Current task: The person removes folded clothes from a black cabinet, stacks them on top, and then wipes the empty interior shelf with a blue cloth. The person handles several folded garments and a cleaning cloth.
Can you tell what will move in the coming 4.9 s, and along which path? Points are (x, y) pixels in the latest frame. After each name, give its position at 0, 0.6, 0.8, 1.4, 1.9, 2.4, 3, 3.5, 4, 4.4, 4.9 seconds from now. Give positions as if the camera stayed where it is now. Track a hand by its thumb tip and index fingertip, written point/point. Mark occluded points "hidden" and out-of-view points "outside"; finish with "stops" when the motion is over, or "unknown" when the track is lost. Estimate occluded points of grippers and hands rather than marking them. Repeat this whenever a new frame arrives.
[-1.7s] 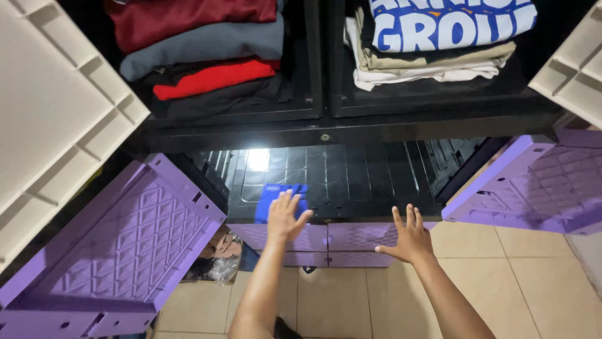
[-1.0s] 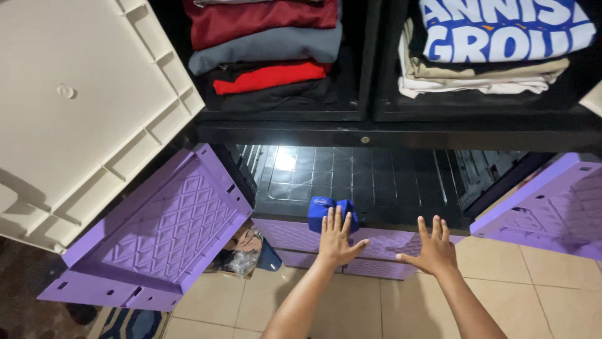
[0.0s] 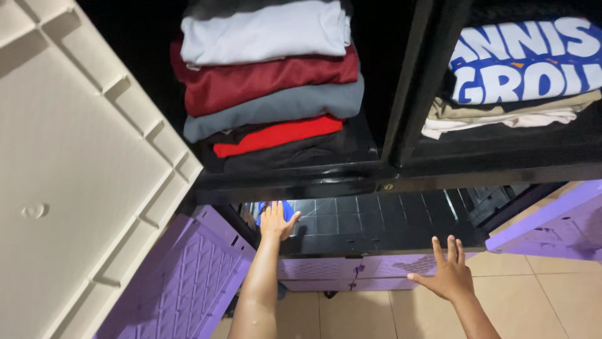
blue cleaning cloth: (275, 211) (275, 225) (279, 234) (344, 234) (277, 236) (349, 219) (278, 230) (305, 245) (271, 218) (277, 209) (277, 213)
left hand: (299, 214)/(277, 200) (309, 229)/(274, 214) (321, 238)/(282, 224) (374, 245)/(355, 225) (309, 239)/(281, 224) (380, 235)/(364, 213) (309, 233)/(279, 220) (339, 251)/(302, 239) (297, 221)/(265, 210) (302, 205)/(276, 190) (304, 205)/(282, 193)

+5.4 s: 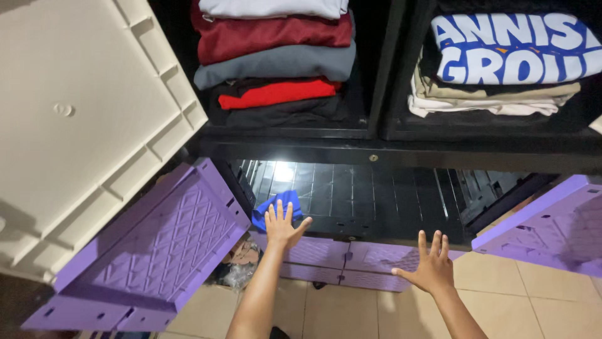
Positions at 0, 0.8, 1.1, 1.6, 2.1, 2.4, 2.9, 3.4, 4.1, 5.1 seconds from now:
blue cleaning cloth: (277, 210) (289, 216) (283, 206) (346, 211) (279, 214) (319, 228) (300, 227) (332, 227) (279, 213) (283, 194)
left hand: (310, 221)/(288, 201) (312, 227)/(297, 207) (310, 214)/(293, 198) (367, 225)/(360, 206) (304, 222)/(285, 204) (350, 245)/(325, 218) (322, 243)/(306, 220) (360, 243)/(338, 218) (299, 219)/(279, 203) (307, 197)/(291, 183)
right hand: (393, 273)/(423, 231) (397, 276)/(424, 231) (398, 275)/(426, 231) (396, 275)/(428, 233) (399, 273)/(427, 233) (399, 275)/(426, 232) (403, 278)/(423, 234) (405, 275)/(427, 234) (413, 236)/(460, 232) (406, 238)/(458, 234)

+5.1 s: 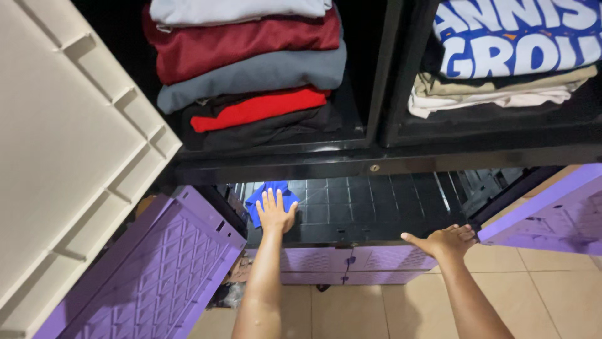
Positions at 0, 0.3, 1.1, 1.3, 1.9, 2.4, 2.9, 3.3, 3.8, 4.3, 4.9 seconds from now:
blue cleaning cloth: (272, 202) (318, 195) (276, 202) (276, 200) (344, 193) (279, 191) (300, 208) (316, 219) (265, 224) (292, 231) (265, 199)
left hand: (298, 203)/(279, 188) (345, 198)/(326, 180) (300, 208)/(283, 191) (302, 202)/(282, 186) (367, 201)/(353, 181) (304, 186)/(286, 175) (331, 216)/(308, 197) (339, 234)/(326, 212) (294, 223)/(265, 218) (320, 236)/(289, 226) (283, 208)/(257, 197)
right hand: (404, 236)/(456, 226) (404, 237)/(454, 230) (403, 236)/(455, 226) (403, 235)/(456, 225) (402, 239)/(442, 236) (403, 236)/(456, 227) (401, 233)/(453, 224) stops

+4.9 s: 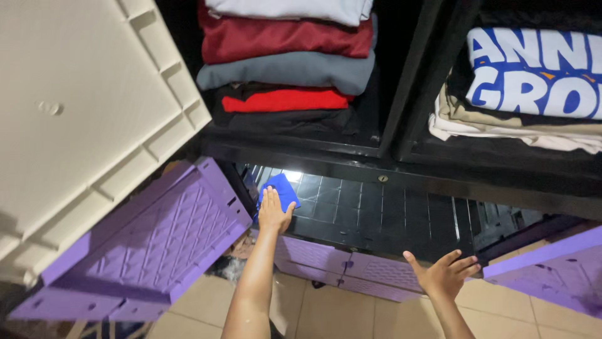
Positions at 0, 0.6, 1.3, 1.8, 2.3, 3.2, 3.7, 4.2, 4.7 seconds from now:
blue cleaning cloth: (278, 193) (278, 198) (277, 203) (333, 232) (339, 229) (311, 201) (359, 211) (393, 210) (314, 197)
left hand: (294, 204)/(272, 189) (296, 191)/(293, 182) (299, 210)/(270, 199) (355, 250)/(328, 229) (310, 250)/(291, 227) (297, 267)/(290, 228) (301, 262)/(289, 226) (305, 262)/(289, 226) (302, 271)/(290, 230)
right hand: (407, 258)/(461, 252) (409, 266)/(464, 256) (406, 268)/(457, 252) (403, 264)/(435, 248) (323, 247)/(320, 227) (284, 207)/(299, 189) (338, 220)/(342, 203) (359, 209)/(380, 194) (286, 202)/(303, 184)

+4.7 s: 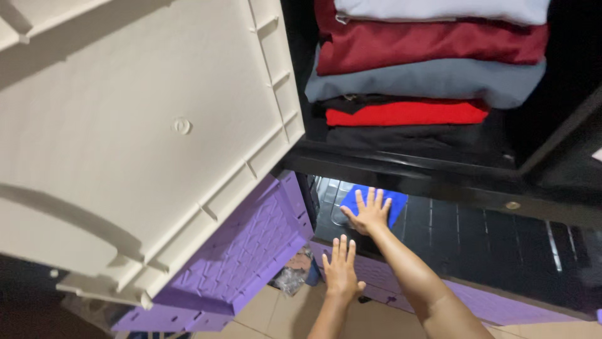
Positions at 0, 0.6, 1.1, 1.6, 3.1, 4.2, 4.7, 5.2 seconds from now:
blue cleaning cloth: (374, 205) (414, 216) (443, 220) (392, 244) (545, 278) (526, 258) (434, 233) (535, 255)
right hand: (344, 209)/(361, 190) (377, 192)/(387, 183) (410, 214)/(428, 199) (373, 264)/(372, 241) (509, 281)/(532, 263) (486, 249)/(510, 237) (409, 242)/(411, 226) (498, 251)/(520, 238)

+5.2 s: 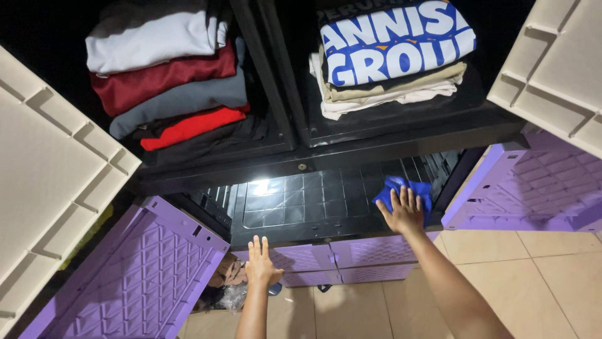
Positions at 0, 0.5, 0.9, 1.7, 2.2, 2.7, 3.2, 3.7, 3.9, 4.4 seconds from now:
blue cleaning cloth: (404, 197) (409, 203) (399, 175) (306, 198) (382, 186) (334, 201) (321, 211) (395, 210) (346, 217) (356, 213)
right hand: (377, 203)/(392, 187) (382, 208)/(408, 192) (375, 173)/(397, 162) (286, 211)/(292, 193) (355, 188)/(367, 172) (302, 210)/(321, 194) (302, 226)/(307, 211) (359, 211)/(386, 201) (307, 224)/(335, 215) (331, 218)/(345, 210)

